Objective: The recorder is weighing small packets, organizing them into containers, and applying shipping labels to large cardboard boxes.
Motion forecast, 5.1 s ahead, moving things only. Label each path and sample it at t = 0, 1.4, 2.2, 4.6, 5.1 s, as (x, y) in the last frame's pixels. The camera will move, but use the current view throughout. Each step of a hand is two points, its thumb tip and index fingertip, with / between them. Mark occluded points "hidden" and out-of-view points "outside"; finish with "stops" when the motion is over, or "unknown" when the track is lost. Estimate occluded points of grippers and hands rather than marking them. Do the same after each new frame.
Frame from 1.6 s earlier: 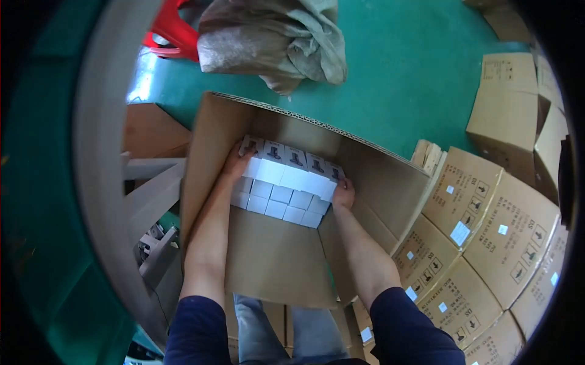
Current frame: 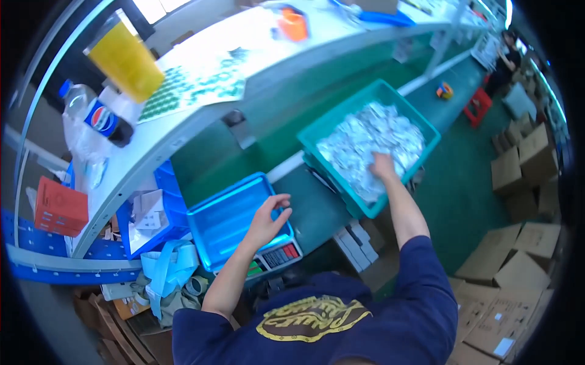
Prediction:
small white box: (239, 130) (255, 241) (222, 314) (199, 237) (199, 237)
small clear packet: (376, 164) (258, 223) hidden hidden hidden
left hand: (287, 214)/(285, 200) (266, 255)/(225, 222) (243, 306)/(208, 275) unknown
right hand: (371, 162)/(371, 156) (275, 247)/(265, 211) (226, 292)/(212, 283) (293, 177)/(290, 166) (312, 189)/(313, 176)

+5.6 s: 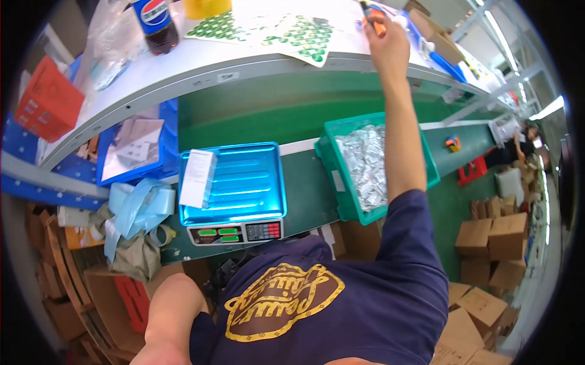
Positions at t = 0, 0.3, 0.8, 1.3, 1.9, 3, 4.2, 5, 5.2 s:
right hand: (369, 27)/(375, 21) (362, 34)/(359, 24) (396, 310)/(389, 319) (232, 271)/(222, 270) (211, 356)/(214, 357) outside unknown

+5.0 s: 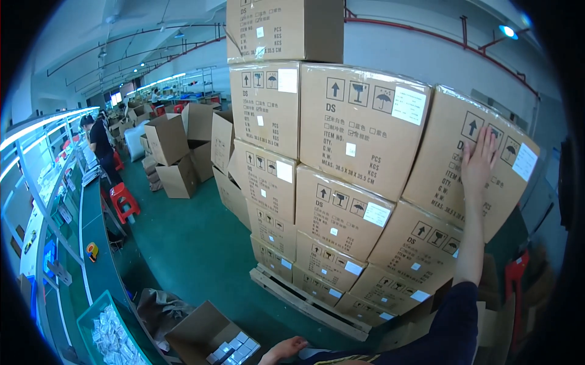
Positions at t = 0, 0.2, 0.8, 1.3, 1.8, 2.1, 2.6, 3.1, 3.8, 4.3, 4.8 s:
small clear packet: hidden hidden hidden hidden hidden hidden hidden (121, 353) outside hidden hidden
left hand: (307, 343)/(304, 340) (309, 329)/(306, 326) (290, 326)/(285, 323) (284, 331)/(286, 325) (290, 340)/(283, 332) (262, 355)/(254, 352) outside unknown
right hand: (469, 142)/(484, 128) (419, 145)/(424, 125) (290, 100)/(290, 76) (286, 104)/(290, 78) (250, 223)/(249, 220) (235, 336)/(232, 339) outside (128, 356)/(121, 354) outside unknown

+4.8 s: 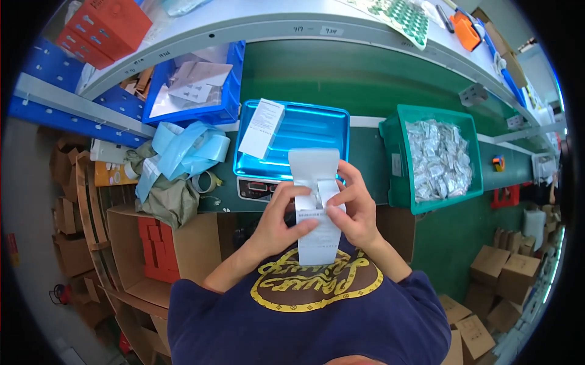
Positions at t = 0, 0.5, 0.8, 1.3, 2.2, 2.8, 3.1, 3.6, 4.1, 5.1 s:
small white box: (317, 224) (317, 225) (309, 224) (306, 228) (283, 134) (287, 132) stops
left hand: (315, 230)/(307, 187) (316, 232)/(312, 192) (313, 223)/(297, 173) (308, 225)/(303, 175) (280, 151)/(271, 125) (282, 149)/(277, 137) (411, 274)/(406, 273) (449, 262)/(453, 239) (426, 244)/(429, 222) (357, 145)/(363, 123)
right hand: (322, 215)/(324, 188) (324, 215)/(314, 196) (322, 209)/(306, 191) (320, 212)/(305, 198) (367, 121)/(372, 115) (407, 152)/(411, 149) (408, 155)/(411, 146) (410, 153)/(413, 146) (411, 150)/(417, 145) (407, 157)/(414, 148)

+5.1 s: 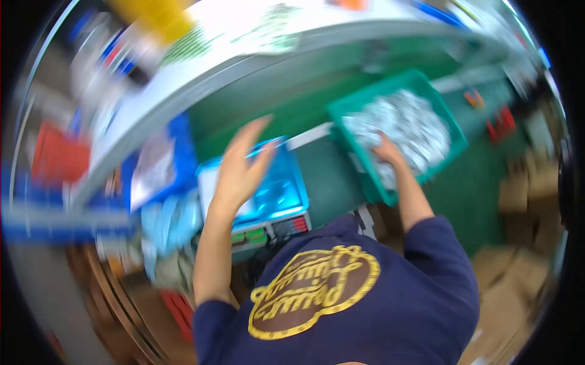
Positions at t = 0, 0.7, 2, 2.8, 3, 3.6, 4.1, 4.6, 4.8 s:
small white box: (374, 57) (374, 57) (316, 83) (217, 265) (241, 265) (295, 260) (307, 246) (297, 237) (284, 185)
small clear packet: (373, 140) (404, 87) (316, 85) (231, 237) (249, 239) hidden hidden hidden hidden
left hand: (286, 171)/(286, 147) (264, 174)/(266, 167) (314, 149)/(285, 113) (259, 265)/(206, 233) (269, 268)/(235, 234) (314, 259)/(287, 216) (321, 245)/(286, 202) (292, 223)/(270, 193) (249, 185)/(230, 167)
right hand: (373, 147)/(379, 134) (407, 86)/(416, 83) (344, 102)/(344, 99) (252, 260)/(232, 220) (259, 259)/(247, 239) (304, 240)/(289, 222) (318, 234)/(297, 220) (292, 214)/(281, 204) (289, 152)/(283, 151)

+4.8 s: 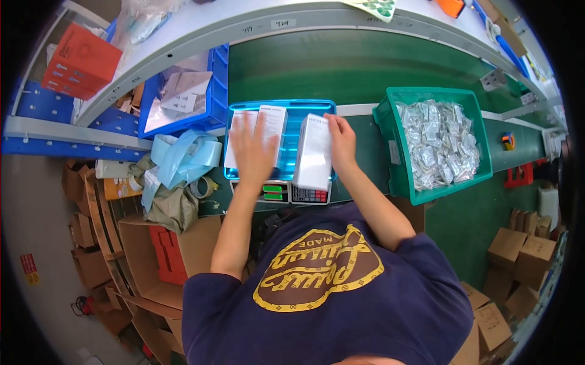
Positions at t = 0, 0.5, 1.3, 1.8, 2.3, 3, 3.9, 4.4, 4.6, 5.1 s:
small white box: (239, 137) (242, 132) (260, 140) stops
small white box: (314, 152) (298, 131) stops
small white box: hidden (493, 83) (493, 83) (493, 83) (493, 83) (493, 83) (493, 83) (489, 89) (517, 140) (518, 249)
small clear packet: hidden hidden (447, 140) (402, 151) (419, 165) (471, 243) (487, 67) hidden hidden hidden
left hand: (279, 143)/(263, 119) (242, 138)/(228, 129) (233, 140)/(225, 130) (233, 127)/(227, 118) (295, 163)/(286, 150) (438, 168)/(422, 162) (456, 167)/(450, 163) (463, 166)/(460, 162) (506, 165)/(507, 149) (512, 246)/(507, 240)
right hand: (327, 120)/(321, 119) (352, 100)/(355, 91) (443, 140)/(446, 141) (401, 159)/(405, 154) (421, 174)/(420, 169) (473, 247)/(475, 244) (490, 66)/(491, 66) (489, 98)/(491, 95) (516, 148)/(519, 143) (516, 243)/(513, 234)

